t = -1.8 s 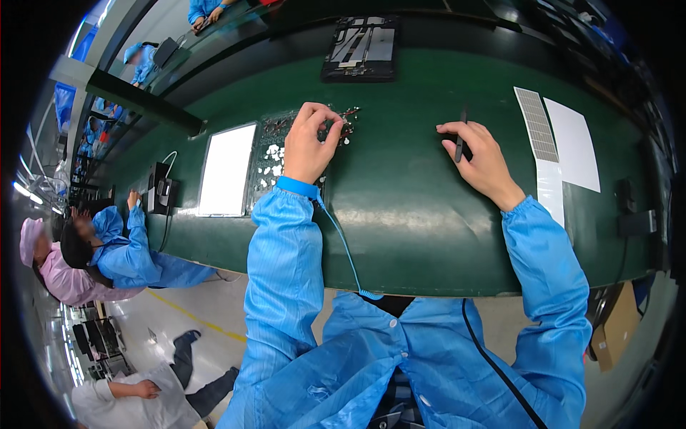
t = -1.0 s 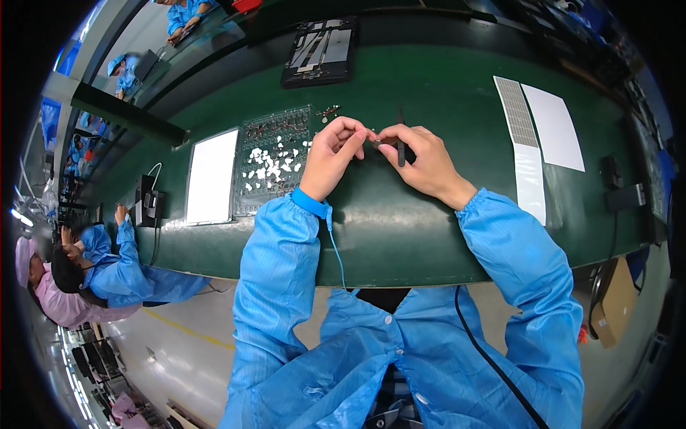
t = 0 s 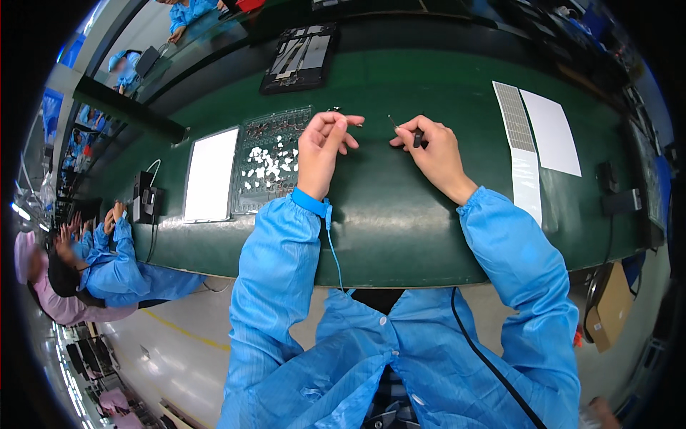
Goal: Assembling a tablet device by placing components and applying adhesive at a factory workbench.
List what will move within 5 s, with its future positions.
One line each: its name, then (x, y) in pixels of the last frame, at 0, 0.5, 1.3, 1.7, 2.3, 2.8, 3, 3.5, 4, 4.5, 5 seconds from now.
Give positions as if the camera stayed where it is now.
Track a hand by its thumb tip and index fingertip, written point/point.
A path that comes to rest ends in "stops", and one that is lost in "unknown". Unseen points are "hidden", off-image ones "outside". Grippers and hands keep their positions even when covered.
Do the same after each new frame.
black tweezers: (418, 134) (361, 125) (368, 118) (375, 47) hidden hidden hidden hidden hidden hidden (517, 139)
small wired component: (360, 124) (316, 101) (323, 105) (348, 114) (388, 143) (390, 141) (391, 146) (393, 145) (393, 148) (358, 121) (399, 165)
open black tablet chassis: hidden outside outside outside outside outside outside outside (342, 1) outside (428, 215)
left hand: (341, 117)/(346, 119) (300, 100)/(307, 99) (311, 102)/(316, 101) (335, 110)/(341, 112) (381, 144)/(382, 142) (381, 142)/(382, 142) (385, 144)/(385, 142) (386, 145)/(386, 143) (386, 146)/(387, 144) (346, 121)/(349, 122) (379, 151)/(387, 154)
right hand: (399, 131)/(403, 134) (346, 131)/(349, 129) (354, 122)/(349, 118) (365, 48)/(361, 40) (341, 10)/(334, 3) (347, 11)/(337, 6) (336, 13)/(322, 6) (334, 11)/(325, 9) (352, 19)/(338, 8) outside (499, 165)/(499, 152)

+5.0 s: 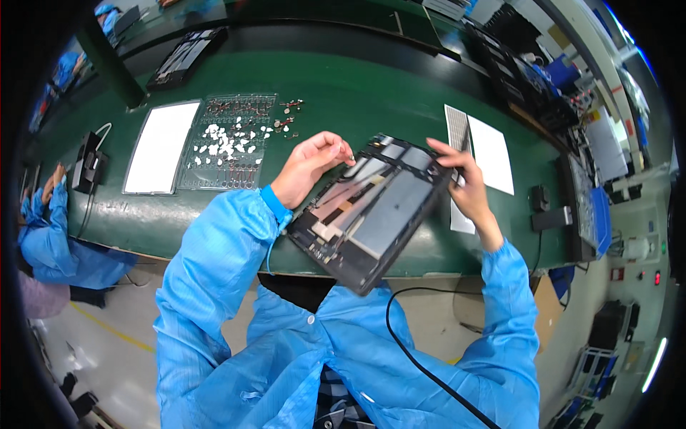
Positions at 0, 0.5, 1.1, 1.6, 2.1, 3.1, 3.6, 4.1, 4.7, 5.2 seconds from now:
black tweezers: (462, 152) (429, 134) (417, 134) (413, 136) (417, 139) (414, 140) (488, 141) (459, 143) (462, 139) (484, 142)
small wired component: (353, 160) (363, 178) (399, 145) (392, 147) (396, 146) hidden hidden hidden hidden hidden
long sheet of gray adhesive strips: (460, 145) (460, 145) (460, 145) (460, 145) (460, 145) (460, 145) (457, 167) (436, 166) stops
left hand: (338, 144)/(343, 148) (356, 171)/(357, 173) (397, 136)/(394, 137) (389, 144)/(387, 142) (392, 148)/(389, 144) (391, 147)/(387, 139) (439, 174)/(453, 169) (428, 169)/(431, 134) (430, 152)/(424, 144) (426, 159)/(426, 143)
right hand: (441, 173)/(444, 161) (424, 137)/(426, 126) (400, 141)/(411, 130) (397, 147)/(407, 134) (400, 148)/(408, 135) (400, 143)/(408, 125) (487, 135)/(477, 129) (439, 164)/(446, 139) (442, 159)/(450, 150) (467, 151)/(470, 139)

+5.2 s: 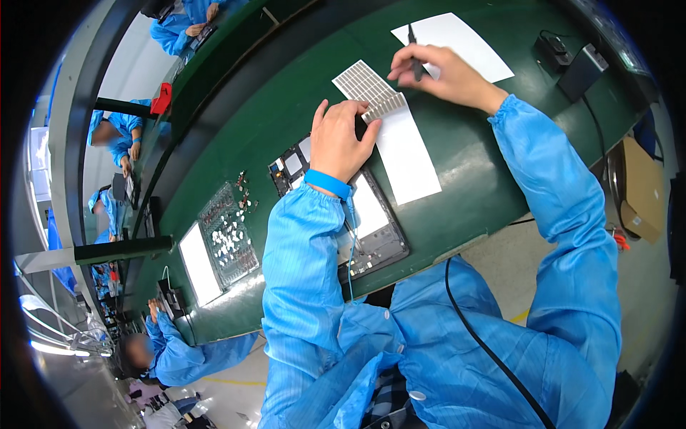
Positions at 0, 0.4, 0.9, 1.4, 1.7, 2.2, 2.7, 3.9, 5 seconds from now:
black tweezers: (414, 51) (429, 46) (422, 62) (418, 69) (418, 70) (420, 66) (420, 67) (430, 51) (307, 117)
open black tablet chassis: (359, 206) (359, 206) (359, 206) (359, 206) (359, 206) (359, 206) (359, 206) (359, 206) (345, 200)
small gray adhesive strip: hidden hidden hidden hidden hidden hidden (400, 102) (402, 76) (291, 154)
left hand: (377, 121)/(365, 105) (385, 133)/(367, 96) unknown
right hand: (404, 78)/(395, 64) (413, 50)/(407, 53) (410, 63)/(409, 69) (411, 69)/(412, 74) (411, 68)/(410, 73) (410, 75)/(411, 76) (408, 74)/(409, 76) (419, 48)/(413, 57) (291, 121)/(305, 122)

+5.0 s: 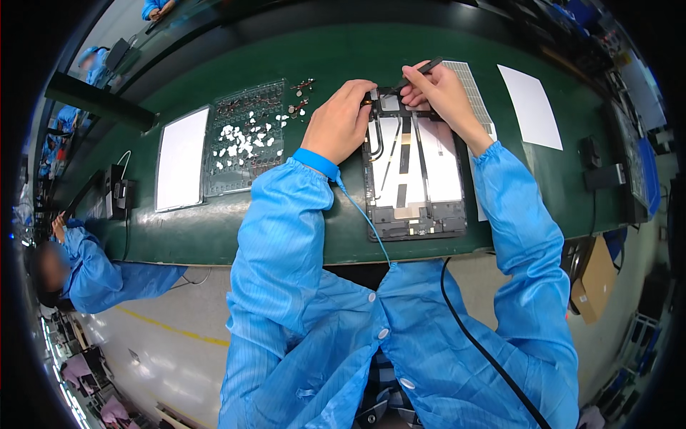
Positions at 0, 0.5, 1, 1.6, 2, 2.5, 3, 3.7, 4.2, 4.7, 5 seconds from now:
black tweezers: (416, 75) (427, 67) (515, 117) (510, 116) (523, 103) (449, 81) (450, 84) (461, 76) (475, 189) (423, 55) (448, 67)
open black tablet chassis: (411, 163) (410, 163) (420, 172) (420, 172) (420, 172) (417, 164) (420, 166) (431, 168) (415, 169) (327, 64) (325, 20)
long sheet of gray adhesive strips: (476, 120) (476, 120) (483, 139) stops
small gray adhesive strip: hidden hidden hidden (480, 126) (491, 99) (404, 95) (408, 98) hidden hidden hidden hidden
left hand: (368, 106)/(373, 86) (360, 111)/(379, 102) (468, 145)/(478, 135) (470, 148)/(479, 139) (473, 150)/(482, 140) (404, 102)/(409, 92) (405, 105)/(417, 96) (417, 115)/(423, 104) (378, 90)/(377, 66) (351, 80)/(341, 63) (391, 92)/(380, 69)
right hand: (404, 69)/(404, 77) (413, 63)/(413, 67) (515, 110)/(506, 109) (507, 110)/(501, 111) (520, 94)/(511, 93) (444, 74)/(441, 83) (445, 74)/(443, 85) (452, 76)/(449, 71) (454, 237)/(451, 200) (414, 92)/(406, 63) (393, 45)/(385, 24)

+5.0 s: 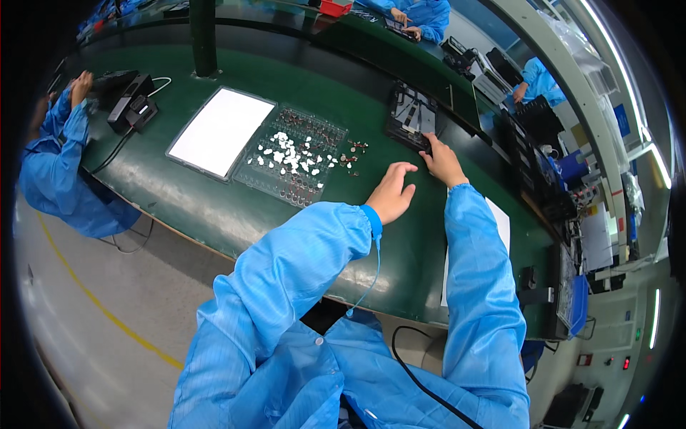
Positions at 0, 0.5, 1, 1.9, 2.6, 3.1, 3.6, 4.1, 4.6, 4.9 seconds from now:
black tweezers: (453, 187) (469, 211) (474, 194) (441, 180) hidden hidden (446, 96) (477, 164) (503, 262) (473, 272)
open black tablet chassis: (413, 117) (348, 80) stops
open black tablet chassis: (402, 30) (402, 30) (402, 30) (402, 30) (384, 50) (393, 53) (407, 81) (469, 124) (434, 247) (407, 220)
long sheet of gray adhesive strips: (459, 245) (459, 245) (459, 245) (459, 245) (459, 245) (459, 245) (459, 245) (459, 245) (459, 245) (472, 235)
left hand: (410, 187)/(412, 168) (418, 209)/(421, 197) (410, 208)/(414, 202) (407, 221)/(414, 208) (419, 238)/(426, 234) (418, 240)/(426, 239) (420, 235)/(427, 236) (413, 202)/(427, 216) (413, 217)/(416, 203) (387, 189)/(383, 168)
right hand: (421, 151)/(425, 133) (454, 209)/(463, 193) (458, 203)/(466, 185) (427, 177)/(429, 165) (399, 73)/(404, 67) (413, 78)/(410, 67) (431, 114)/(428, 98) (524, 154)/(528, 146) (484, 265)/(489, 252) (460, 279)/(464, 266)

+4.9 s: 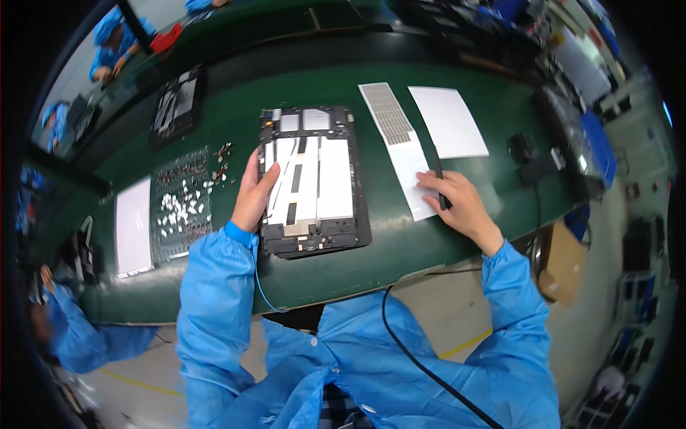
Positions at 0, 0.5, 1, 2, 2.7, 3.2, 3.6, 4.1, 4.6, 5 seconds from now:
black tweezers: (439, 182) (376, 197) (443, 113) (411, 125) (367, 120) (305, 138) (301, 140) (297, 135) (427, 116) (410, 126)
open black tablet chassis: (311, 180) (306, 194) (327, 206) (327, 206) (321, 213) (323, 217) (325, 220) (324, 219) (325, 224) (325, 224)
long sheet of gray adhesive strips: (401, 145) (399, 150) (398, 152) (382, 158) (383, 152) (383, 152) (383, 152) (383, 152) (383, 152) (385, 159)
small gray adhesive strip: hidden hidden hidden (383, 146) (339, 140) (276, 166) (278, 171) hidden hidden hidden
left hand: (276, 163)/(268, 143) (269, 183)/(248, 154) (379, 163)/(392, 150) (368, 170)/(383, 156) (271, 150)/(279, 133) (265, 178)/(267, 157) (262, 180)/(273, 166) (254, 184)/(278, 174) (330, 170)/(353, 157) (372, 172)/(386, 161)
right hand: (428, 197)/(423, 182) (366, 216)/(375, 204) (432, 103)/(419, 105) (402, 127)/(396, 128) (370, 110)/(363, 115) (295, 132)/(299, 140) (292, 135)/(296, 141) (288, 138)/(291, 138) (418, 110)/(409, 112) (407, 119)/(401, 125)

